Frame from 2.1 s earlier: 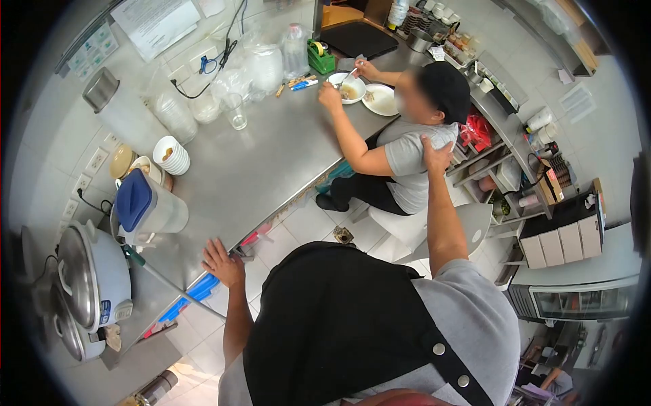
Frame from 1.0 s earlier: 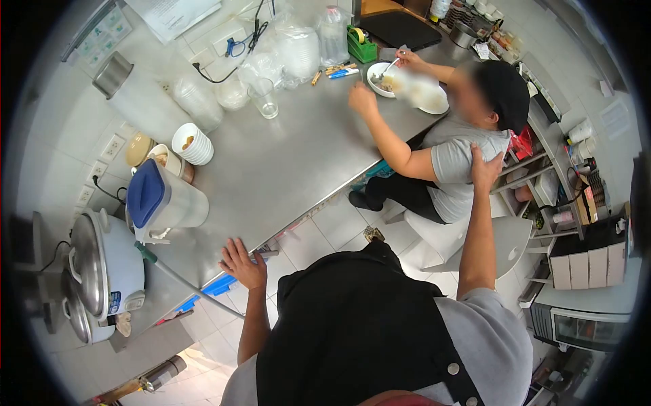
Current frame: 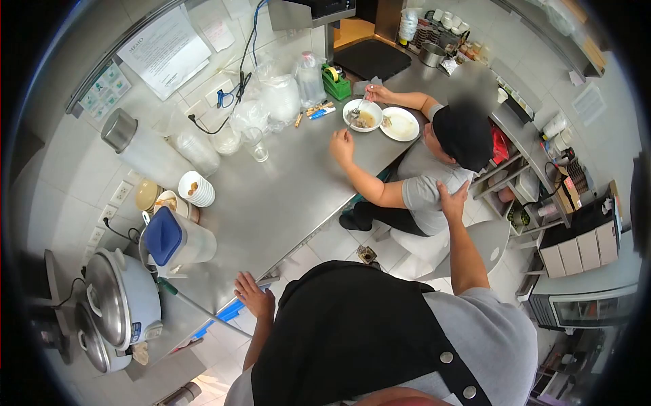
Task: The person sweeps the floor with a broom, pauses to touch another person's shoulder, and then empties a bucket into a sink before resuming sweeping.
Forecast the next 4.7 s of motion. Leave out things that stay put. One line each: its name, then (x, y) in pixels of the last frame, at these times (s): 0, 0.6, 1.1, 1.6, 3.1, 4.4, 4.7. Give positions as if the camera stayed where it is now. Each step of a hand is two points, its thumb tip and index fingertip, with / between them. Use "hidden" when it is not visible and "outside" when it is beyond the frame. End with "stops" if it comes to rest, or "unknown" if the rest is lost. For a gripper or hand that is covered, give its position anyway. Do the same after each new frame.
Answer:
left hand: (266, 288)/(246, 270) (270, 272)/(245, 264) (306, 254)/(289, 247) (356, 214)/(356, 202) (407, 224)/(407, 224) (116, 325)/(122, 327) (205, 304)/(195, 311)
right hand: (439, 183)/(469, 180) (472, 187)/(467, 186) (372, 230)/(373, 224) (331, 182)/(343, 180) (381, 193)/(389, 179) (385, 258)/(382, 253) (416, 244)/(418, 243)

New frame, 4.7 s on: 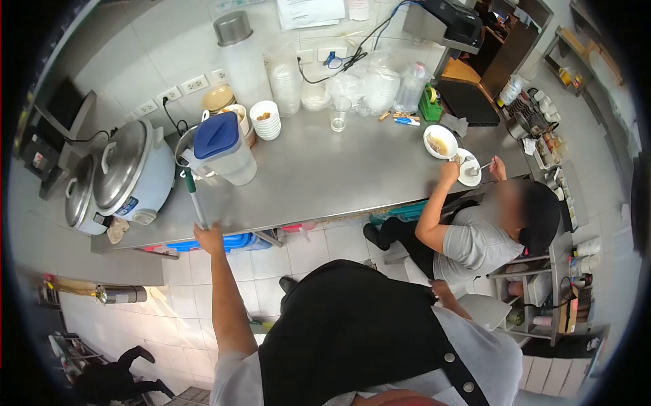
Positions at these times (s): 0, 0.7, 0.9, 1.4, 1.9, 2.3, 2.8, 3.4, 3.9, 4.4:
green broom with gray handle: (207, 232) (211, 248) (239, 269) (312, 314) (280, 335) (215, 383) (164, 373) (124, 350) (103, 351) (90, 344)
left hand: (210, 220)/(197, 221) (210, 228)/(205, 230) (244, 257)/(243, 259) (320, 310)/(315, 307) (292, 314)/(290, 316) (230, 351)/(235, 355) (174, 354)/(179, 356) (140, 335)/(145, 338) (121, 328)/(123, 331) (103, 327)/(106, 330)
right hand: (424, 280)/(426, 280) (417, 250)/(419, 248) (423, 233)/(422, 227) (424, 224)/(417, 221) (322, 317)/(306, 312) (146, 375)/(160, 368) (140, 389)/(138, 380) (89, 349)/(88, 340) (58, 342)/(62, 336) (63, 341)/(66, 335)

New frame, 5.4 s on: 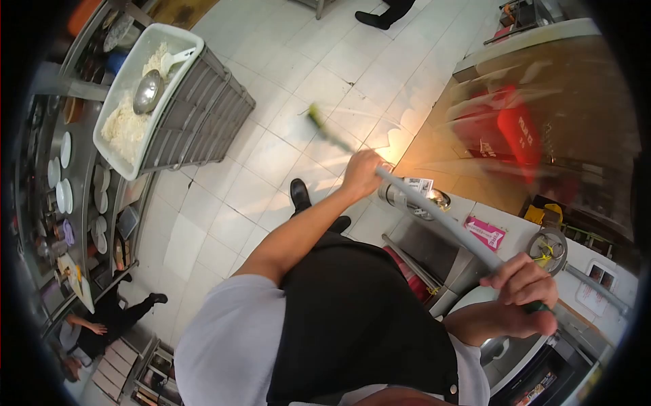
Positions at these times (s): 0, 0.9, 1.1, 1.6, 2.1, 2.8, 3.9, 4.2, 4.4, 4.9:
green broom with gray handle: (380, 172) (301, 126) (292, 113) (338, 69) outside outside (435, 44) (469, 39) (467, 61) (441, 6)
left hand: (385, 167)/(378, 166) (318, 132)/(310, 136) (299, 126)/(291, 133) (334, 92)/(326, 99) (318, 20)/(309, 22) (337, 1)/(330, 4) (413, 78)/(407, 78) (452, 71)/(445, 71) (446, 96)/(439, 92) (438, 42)/(428, 42)
right hand: (550, 327)/(511, 291) (504, 80)/(472, 109) (402, 54)/(395, 79) (470, 27)/(461, 45) outside unknown

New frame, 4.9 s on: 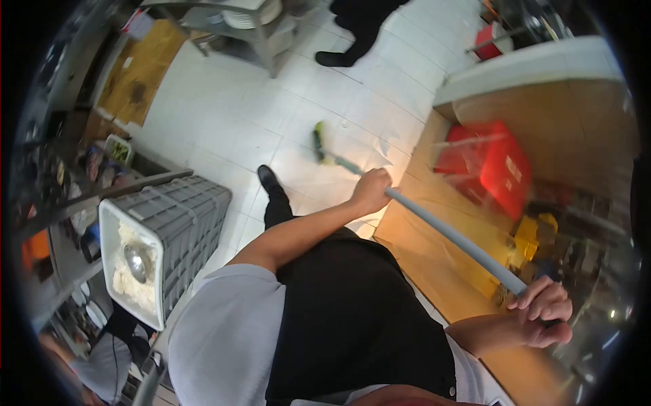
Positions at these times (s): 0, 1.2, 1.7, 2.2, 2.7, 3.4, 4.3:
green broom with gray handle: (391, 192) (155, 116) (114, 78) (97, 89) (87, 99) (65, 66) (49, 87)
left hand: (396, 186)/(383, 187) (186, 120)/(181, 121) (167, 77)/(165, 79) (143, 85)/(142, 89) (114, 95)/(112, 97) (96, 61)/(94, 71) (65, 81)/(65, 84)
right hand: (557, 331)/(530, 309) (136, 92)/(146, 91) unknown

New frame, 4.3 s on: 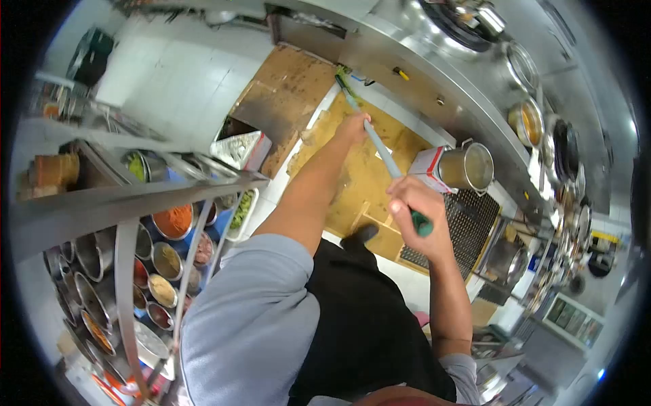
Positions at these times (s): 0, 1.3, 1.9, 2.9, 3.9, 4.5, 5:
green broom with gray handle: (366, 125) (369, 290) (389, 330) (508, 306) (513, 350) (514, 340) (508, 340)
left hand: (373, 127)/(369, 123) (370, 250)/(365, 248) (368, 281)/(365, 283) (484, 290)/(485, 289) (484, 344)/(486, 341) (487, 331)/(488, 331) (490, 331)/(489, 336)
right hand: (401, 207)/(408, 210) (466, 323)/(470, 306) (501, 395)/(487, 356) (531, 326)/(527, 326) (539, 380)/(533, 378) (541, 356)/(538, 356) (525, 350)/(523, 350)

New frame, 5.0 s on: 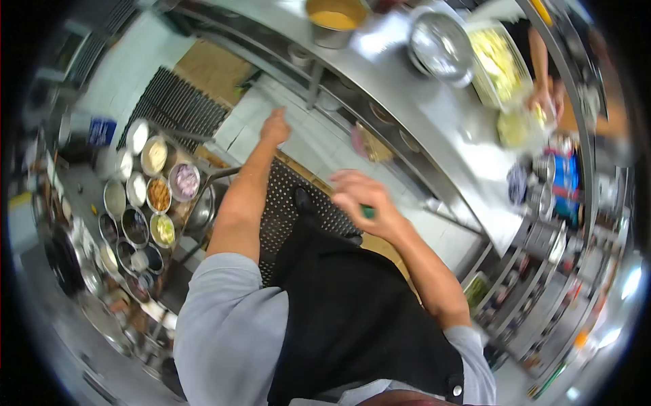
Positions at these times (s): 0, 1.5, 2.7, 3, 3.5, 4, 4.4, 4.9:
green broom with gray handle: (286, 133) (467, 317) (477, 314) (482, 318) (493, 319) (511, 315) (520, 281) (516, 326)
left hand: (289, 124)/(286, 105) (445, 303)/(439, 299) (451, 294)/(449, 291) (460, 300)/(457, 297) (468, 305)/(466, 301) (485, 310)/(486, 308) (497, 268)/(496, 265) (493, 320)/(493, 317)
right hand: (341, 202)/(345, 200) (500, 391)/(493, 387) (501, 370)/(497, 369) (496, 366)/(495, 367) (514, 360)/(511, 360) (537, 363)/(530, 365) (532, 326)/(531, 327) (532, 371)/(537, 363)

